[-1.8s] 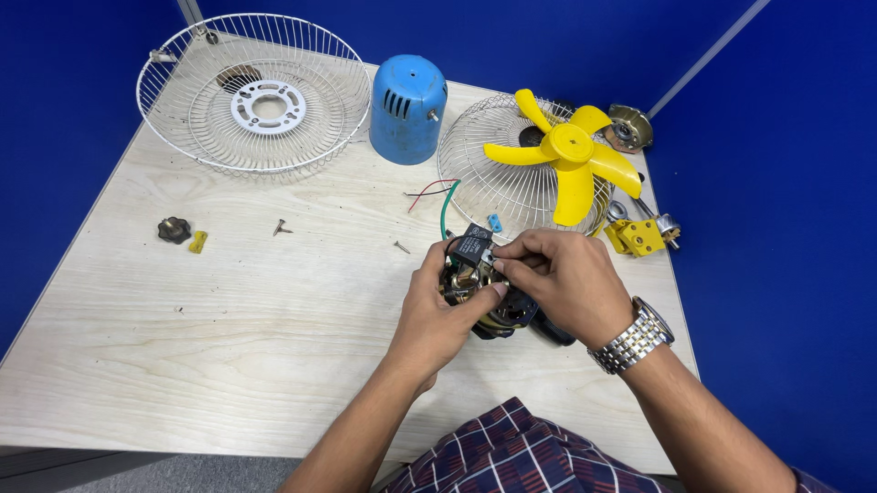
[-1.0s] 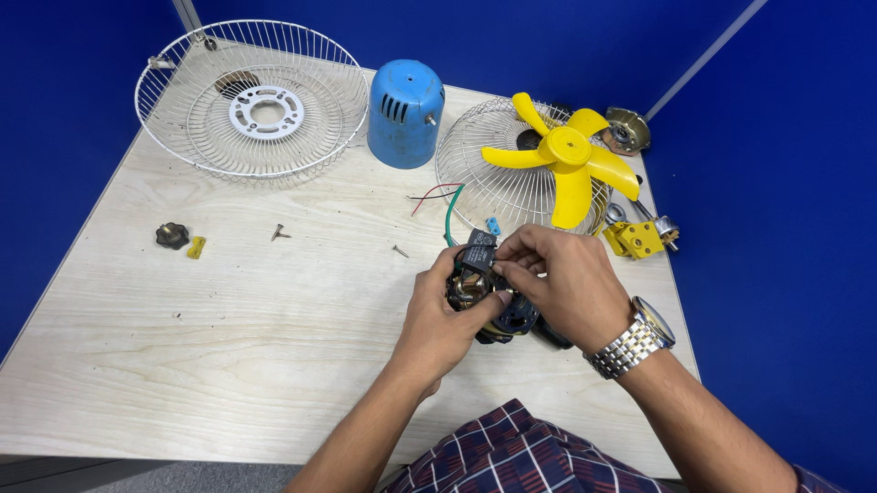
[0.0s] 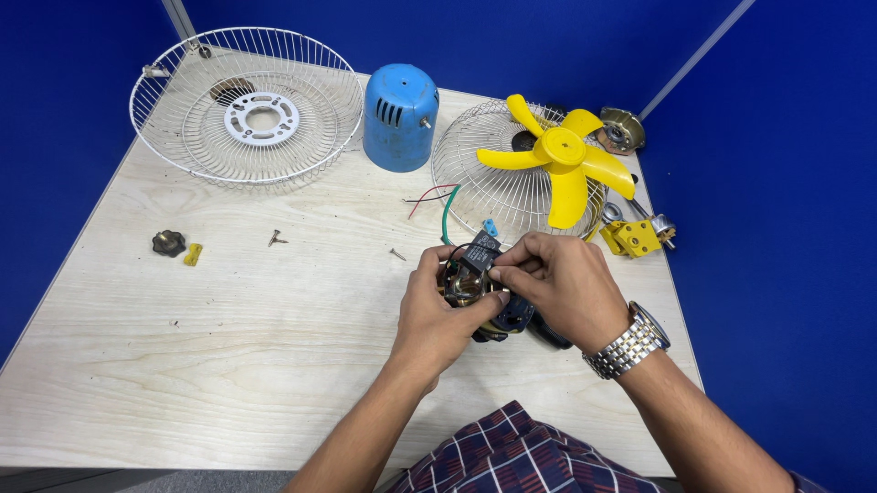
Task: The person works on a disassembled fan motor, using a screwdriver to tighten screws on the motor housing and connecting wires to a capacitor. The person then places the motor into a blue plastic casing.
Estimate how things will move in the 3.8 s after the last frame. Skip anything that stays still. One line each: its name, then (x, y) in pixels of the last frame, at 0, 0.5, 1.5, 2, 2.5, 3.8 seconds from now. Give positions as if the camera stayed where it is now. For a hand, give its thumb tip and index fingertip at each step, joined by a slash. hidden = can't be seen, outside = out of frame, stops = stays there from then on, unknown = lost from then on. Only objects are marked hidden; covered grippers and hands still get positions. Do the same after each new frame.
left hand: (504, 299)/(463, 255) (501, 300)/(454, 253) (502, 301)/(481, 274) (501, 298)/(483, 275) (496, 297)/(484, 276) (495, 292)/(454, 242)

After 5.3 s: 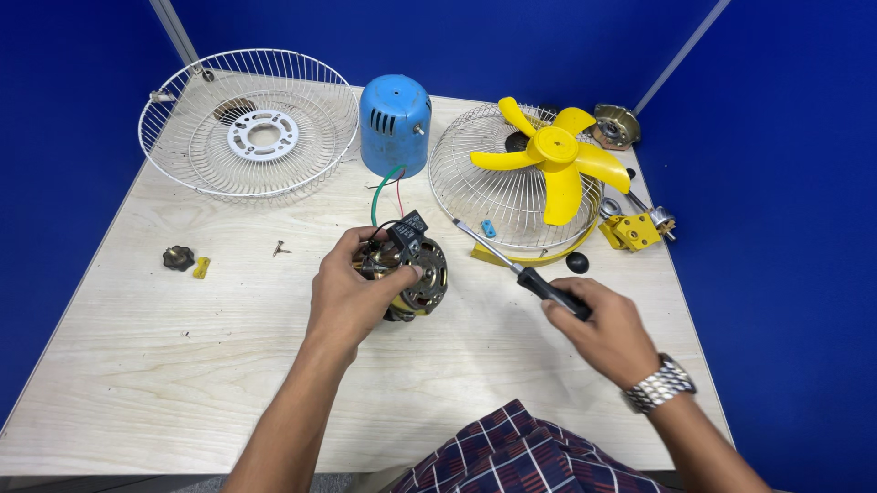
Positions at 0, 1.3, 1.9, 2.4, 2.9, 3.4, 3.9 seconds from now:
black-handled screwdriver: (529, 278) (522, 291) (522, 284) (524, 289) (533, 284) (530, 283) (523, 301)
left hand: (417, 274)/(385, 238) (409, 285)/(383, 246) (412, 284)/(399, 250) (416, 288)/(404, 242) (415, 289)/(405, 246) (415, 286)/(405, 243) (409, 283)/(379, 241)
right hand: (545, 309)/(553, 297) (549, 324)/(545, 287) (551, 317)/(549, 277) (559, 315)/(558, 285) (564, 295)/(556, 272) (567, 276)/(556, 282) (566, 303)/(526, 310)

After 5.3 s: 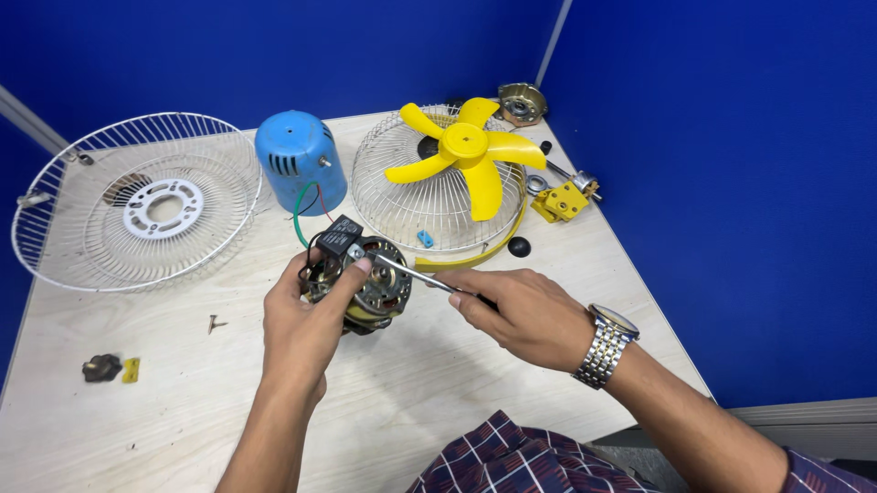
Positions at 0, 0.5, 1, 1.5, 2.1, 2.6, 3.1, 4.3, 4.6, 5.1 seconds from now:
metal fan motor: (360, 283) (356, 295) (362, 303) (362, 310) (354, 286) (354, 291) (367, 311) (344, 289) (355, 306) (358, 314)
black-handled screwdriver: (466, 293) (460, 296) (476, 287) (486, 271) (471, 330) (468, 339) (471, 283) (463, 345) (469, 296) (469, 288)
black box capacitor: (340, 236) (343, 245) (353, 251) (362, 257) (355, 237) (346, 247) (346, 256) (347, 245) (346, 254) (348, 259)
left hand: (363, 265)/(337, 252) (366, 280)/(337, 266) (371, 287)/(345, 276) (373, 299)/(347, 282) (373, 278)/(337, 260) (365, 282)/(335, 268) (363, 293)/(346, 287) (367, 284)/(323, 257) (362, 295)/(334, 281) (363, 298)/(343, 289)
right hand: (458, 300)/(441, 283) (453, 304)/(437, 288) (471, 301)/(449, 277) (477, 287)/(453, 266) (443, 323)/(429, 312) (434, 319)/(415, 318) (463, 293)/(449, 277) (427, 313)/(405, 323) (453, 306)/(445, 289) (457, 304)/(445, 285)

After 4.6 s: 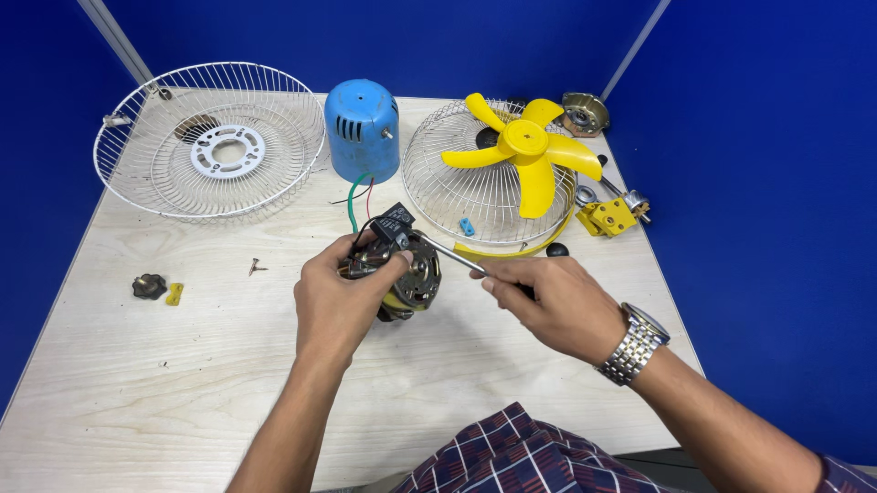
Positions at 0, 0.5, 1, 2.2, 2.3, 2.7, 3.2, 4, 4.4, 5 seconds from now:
metal fan motor: (393, 273) (395, 281) (390, 288) (380, 250) (383, 259) (395, 281) (394, 285) (393, 283) (398, 276) (390, 263)
black-handled screwdriver: (504, 282) (505, 275) (505, 271) (524, 303) (516, 320) (503, 292) (504, 273) (508, 282) (505, 348) (532, 314)
black box capacitor: (393, 222) (395, 227) (402, 237) (403, 221) (395, 224) (398, 233) (403, 235) (410, 240) (411, 235) (411, 232)
left hand: (404, 262)/(376, 246) (404, 265)/(383, 256) (404, 276)/(380, 255) (411, 258)/(369, 220) (404, 264)/(367, 230) (407, 268)/(380, 256) (407, 274)/(382, 254) (412, 280)/(387, 258) (419, 275)/(392, 254) (415, 272)/(381, 235)
right hand: (488, 288)/(480, 273) (492, 287)/(481, 269) (501, 281)/(485, 264) (475, 266)/(447, 279) (469, 282)/(444, 292) (486, 298)/(479, 280) (496, 287)/(486, 268) (488, 290)/(480, 279) (454, 315)/(478, 349) (477, 274)/(447, 288)

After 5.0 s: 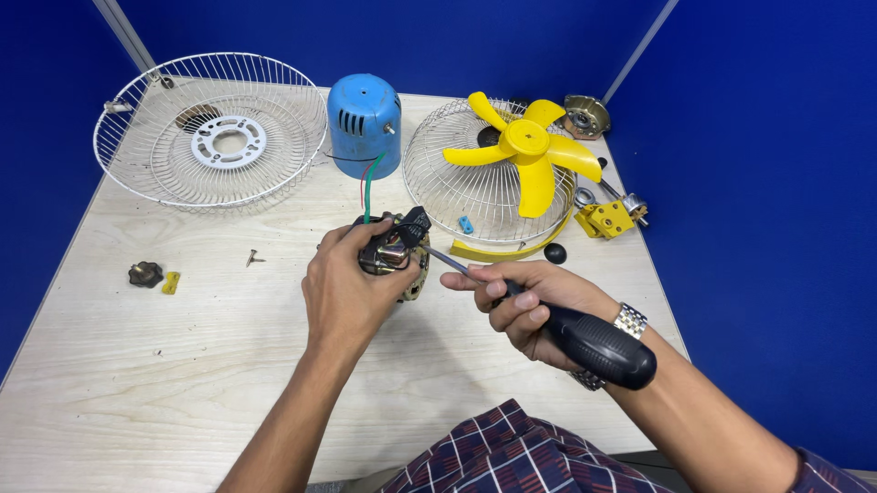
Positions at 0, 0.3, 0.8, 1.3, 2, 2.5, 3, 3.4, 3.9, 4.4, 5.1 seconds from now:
metal fan motor: (392, 256) (388, 269) (416, 281) (415, 298) (422, 318) (423, 319) (425, 321) (423, 312) (425, 313) (423, 300) (424, 305)
black-handled screwdriver: (534, 310) (522, 303) (477, 289) (480, 296) (486, 311) stops
black box capacitor: (414, 226) (386, 221) (385, 223) (400, 234) (435, 270) (435, 281) (439, 286) (440, 271) (439, 262) (433, 245) (447, 254)
left hand: (417, 266)/(384, 228) (397, 258)/(368, 235) (397, 258)/(382, 252) (401, 262)/(396, 264) (438, 300)/(399, 265) (440, 309)/(404, 262) (448, 312)/(409, 253) (443, 300)/(400, 246) (441, 288)/(408, 253) (434, 269)/(406, 258) (435, 278)/(416, 259)
right hand: (479, 269)/(449, 283) (490, 270)/(480, 274) (470, 281)/(461, 257) (460, 288)/(452, 257) (445, 254)/(437, 274) (446, 258)/(425, 284) (451, 259)/(422, 276) (453, 250)/(427, 263) (457, 255)/(438, 277) (451, 244)/(434, 257) (439, 234)/(424, 251)

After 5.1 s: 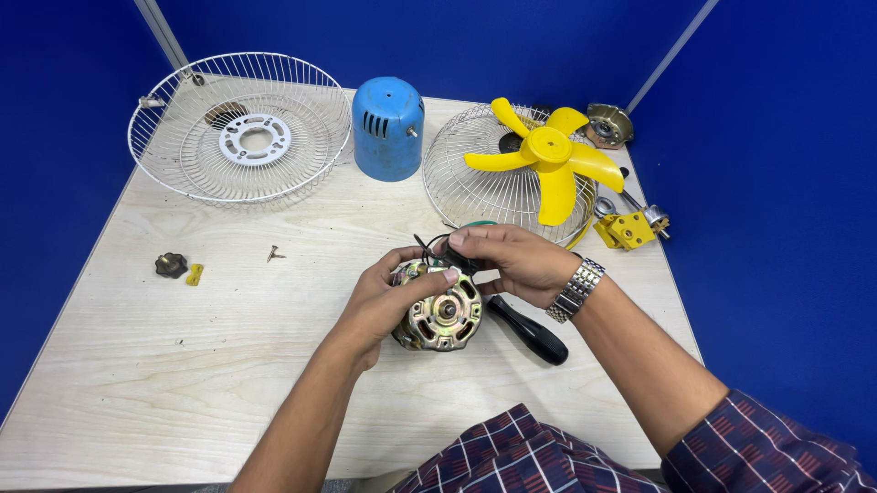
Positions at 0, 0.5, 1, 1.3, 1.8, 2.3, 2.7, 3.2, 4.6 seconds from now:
metal fan motor: (437, 305) (436, 301) (438, 296) (437, 292) (435, 292) (429, 289) (422, 292) (419, 277) (424, 290)
black box capacitor: (462, 256) (449, 245) (455, 239) (451, 236) (457, 235) (454, 236) (458, 248) (463, 264) (468, 276)
left hand: (450, 279)/(430, 259) (447, 271)/(420, 257) (447, 263)/(433, 262) (445, 257)/(428, 258) (446, 256)/(428, 263) (443, 258)/(426, 254) (442, 268)/(406, 241) (453, 286)/(409, 216) (449, 276)/(402, 225)
right hand: (455, 236)/(439, 252) (459, 253)/(443, 244) (458, 255)/(446, 238) (457, 247)/(446, 238) (455, 249)/(451, 239) (467, 241)/(453, 228) (465, 242)/(462, 240) (459, 252)/(460, 218) (484, 217)/(451, 219)

